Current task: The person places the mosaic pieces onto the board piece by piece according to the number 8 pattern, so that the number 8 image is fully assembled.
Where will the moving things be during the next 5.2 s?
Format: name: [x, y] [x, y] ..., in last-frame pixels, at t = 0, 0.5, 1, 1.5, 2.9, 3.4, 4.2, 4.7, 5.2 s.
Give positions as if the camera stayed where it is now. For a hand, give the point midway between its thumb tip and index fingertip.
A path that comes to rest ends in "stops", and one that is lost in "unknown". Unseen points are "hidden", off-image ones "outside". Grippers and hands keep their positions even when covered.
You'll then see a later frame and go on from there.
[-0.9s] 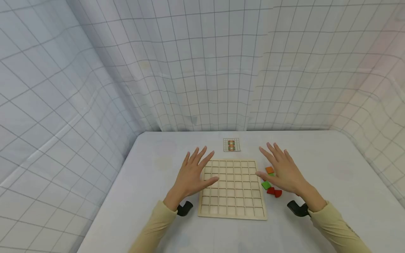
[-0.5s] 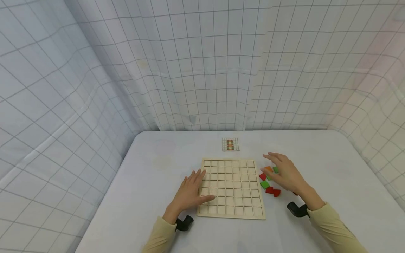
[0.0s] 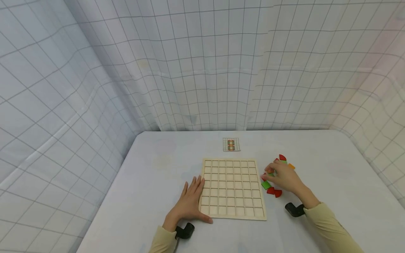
red quarter-circle tile: [263, 177] [264, 176] [263, 174] [263, 173] [231, 162] [224, 167] stops
right hand: [257, 175] [257, 177] [257, 176] [257, 175] [225, 162] [217, 165] stops

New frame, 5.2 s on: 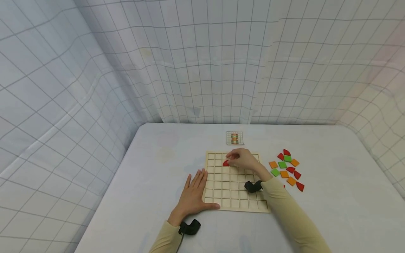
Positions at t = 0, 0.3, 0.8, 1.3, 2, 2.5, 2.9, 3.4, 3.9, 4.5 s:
orange square tile: [273, 164] [273, 164] [273, 164] [273, 164] [274, 165] [274, 165] [271, 163] [262, 159] [246, 162] [235, 163]
right hand: [221, 160] [234, 157] [259, 158] [266, 165] [266, 165] [267, 165] [265, 164] [254, 159] [239, 161] [229, 161]

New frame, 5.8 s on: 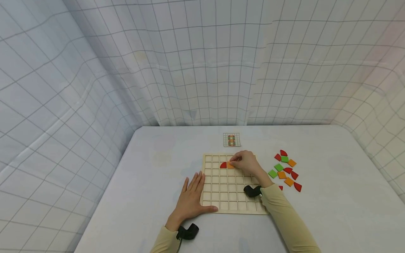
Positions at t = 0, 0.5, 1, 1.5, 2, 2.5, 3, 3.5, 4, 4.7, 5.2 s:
red quarter-circle tile: [283, 153] [283, 153] [283, 153] [283, 153] [283, 153] [283, 153] [283, 152] [277, 149] [254, 154] [240, 163] [238, 165]
right hand: [223, 163] [223, 163] [224, 164] [238, 157] [269, 149] [275, 152] [275, 153] [271, 150] [247, 154] [233, 162] [230, 164]

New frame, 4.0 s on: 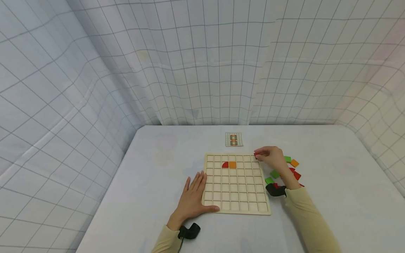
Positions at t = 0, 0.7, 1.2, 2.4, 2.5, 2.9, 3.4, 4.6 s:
red quarter-circle tile: [256, 154] [242, 163] stops
right hand: [249, 154] [234, 161] [232, 163] [232, 164] [232, 164] [232, 164] [232, 164] [267, 171]

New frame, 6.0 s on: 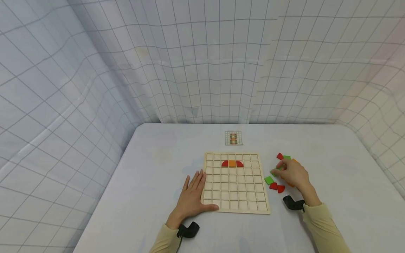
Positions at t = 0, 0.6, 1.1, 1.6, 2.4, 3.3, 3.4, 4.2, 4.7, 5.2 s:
green square tile: [275, 173] [274, 171] [264, 164] [234, 169] [225, 170] stops
right hand: [268, 170] [266, 172] [257, 165] [228, 168] [219, 169] [219, 170] [220, 171] [232, 166] [251, 166] [265, 183]

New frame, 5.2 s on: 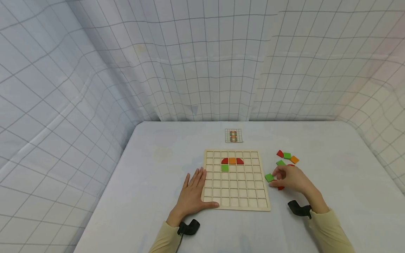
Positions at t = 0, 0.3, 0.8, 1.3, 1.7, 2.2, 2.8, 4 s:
red quarter-circle tile: [273, 183] [273, 183] [276, 183] [276, 183] [276, 184] [276, 181] [255, 169] [225, 175]
right hand: [265, 181] [266, 183] [268, 185] [268, 185] [270, 186] [270, 182] [246, 171] [218, 173]

